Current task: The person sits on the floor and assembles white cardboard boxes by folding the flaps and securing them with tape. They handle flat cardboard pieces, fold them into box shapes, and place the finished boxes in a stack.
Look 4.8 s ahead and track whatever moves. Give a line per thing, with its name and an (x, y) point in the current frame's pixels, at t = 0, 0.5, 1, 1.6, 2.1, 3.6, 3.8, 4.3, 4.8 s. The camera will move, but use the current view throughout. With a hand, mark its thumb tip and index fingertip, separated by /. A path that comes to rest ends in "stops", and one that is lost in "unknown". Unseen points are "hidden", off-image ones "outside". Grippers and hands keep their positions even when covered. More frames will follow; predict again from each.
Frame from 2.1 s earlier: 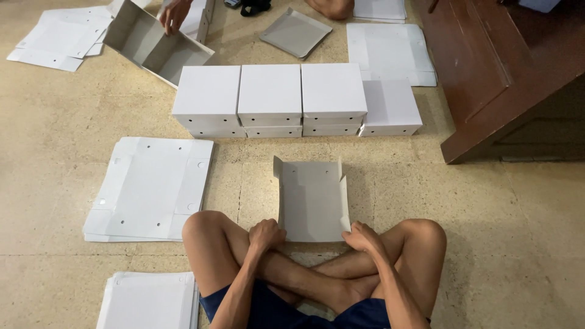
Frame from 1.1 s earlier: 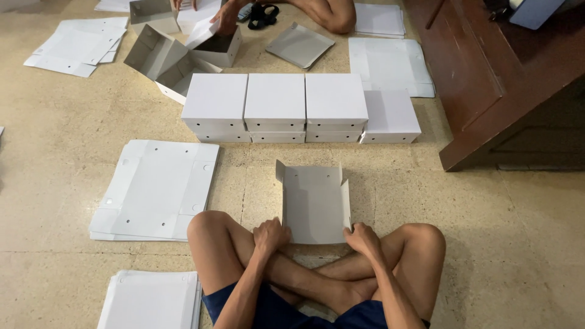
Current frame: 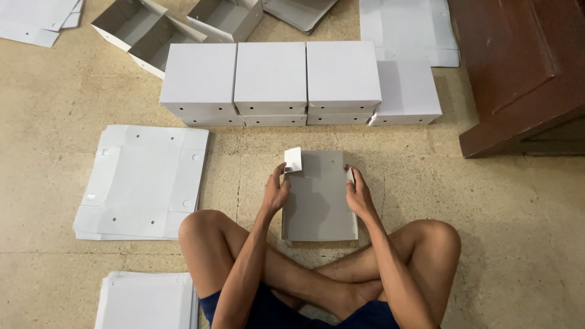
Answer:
open white cardboard box with grey interior: (318, 197) (319, 202) (320, 207) (323, 215) (324, 216) (320, 218) stops
left hand: (286, 182)/(286, 164) (283, 167)/(283, 158) (278, 168)/(284, 166) (288, 197)/(282, 180) (288, 187)/(290, 181) stops
right hand: (350, 181)/(352, 168) (348, 177)/(347, 166) (348, 179)/(346, 169) (352, 180)/(349, 173) (349, 178)/(349, 171) (346, 202)/(340, 182) (345, 202)/(341, 180) (348, 203)/(340, 185) (344, 197)/(340, 184)

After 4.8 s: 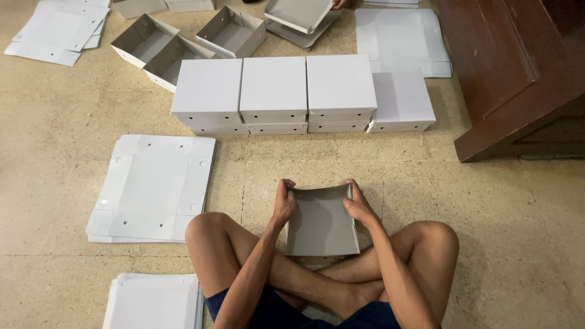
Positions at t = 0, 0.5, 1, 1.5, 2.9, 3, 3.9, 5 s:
left hand: (289, 195)/(293, 184) (290, 198)/(282, 185) (289, 202)/(284, 193) (306, 204)/(311, 193) (353, 193)/(352, 186) stops
right hand: (344, 198)/(340, 186) (348, 205)/(355, 199) (351, 210)/(356, 203) (348, 209)/(354, 194) (353, 187)/(348, 191) (355, 188)/(348, 191) (359, 188)/(357, 199) (357, 185)/(356, 198)

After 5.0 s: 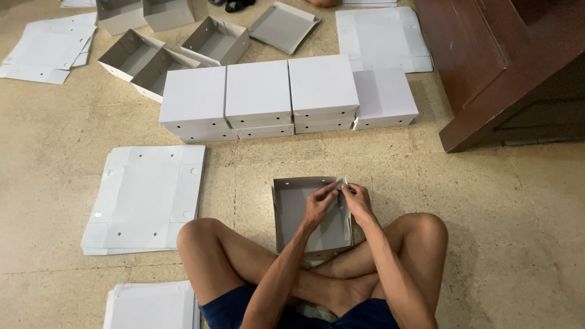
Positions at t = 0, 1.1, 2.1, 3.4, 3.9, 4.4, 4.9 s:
open white cardboard box with grey interior: (311, 216) (307, 214) (309, 215) (310, 217) (313, 218) (282, 200) (294, 195)
left hand: (339, 191)/(338, 183) (337, 189)/(338, 185) (334, 187)/(332, 186) (277, 195)/(273, 183) (277, 213)/(278, 209) (310, 180)/(313, 174) (305, 207)/(299, 188)
right hand: (343, 181)/(343, 194) (344, 188)/(341, 195) (338, 191)/(339, 190) (335, 191)/(334, 199) (340, 189)/(336, 176) (339, 204)/(337, 203) (331, 205)/(335, 199)

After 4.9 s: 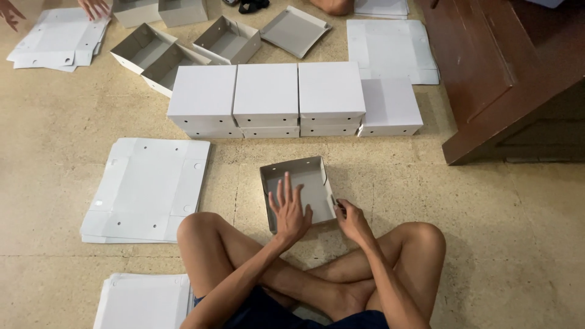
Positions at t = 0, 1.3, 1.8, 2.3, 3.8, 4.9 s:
open white cardboard box with grey interior: (297, 194) (304, 205) stops
left hand: (307, 207)/(303, 187) (273, 232)/(267, 234) stops
right hand: (334, 206)/(338, 201) (340, 223)/(345, 237) (332, 221)/(340, 227) (335, 215)/(341, 230) stops

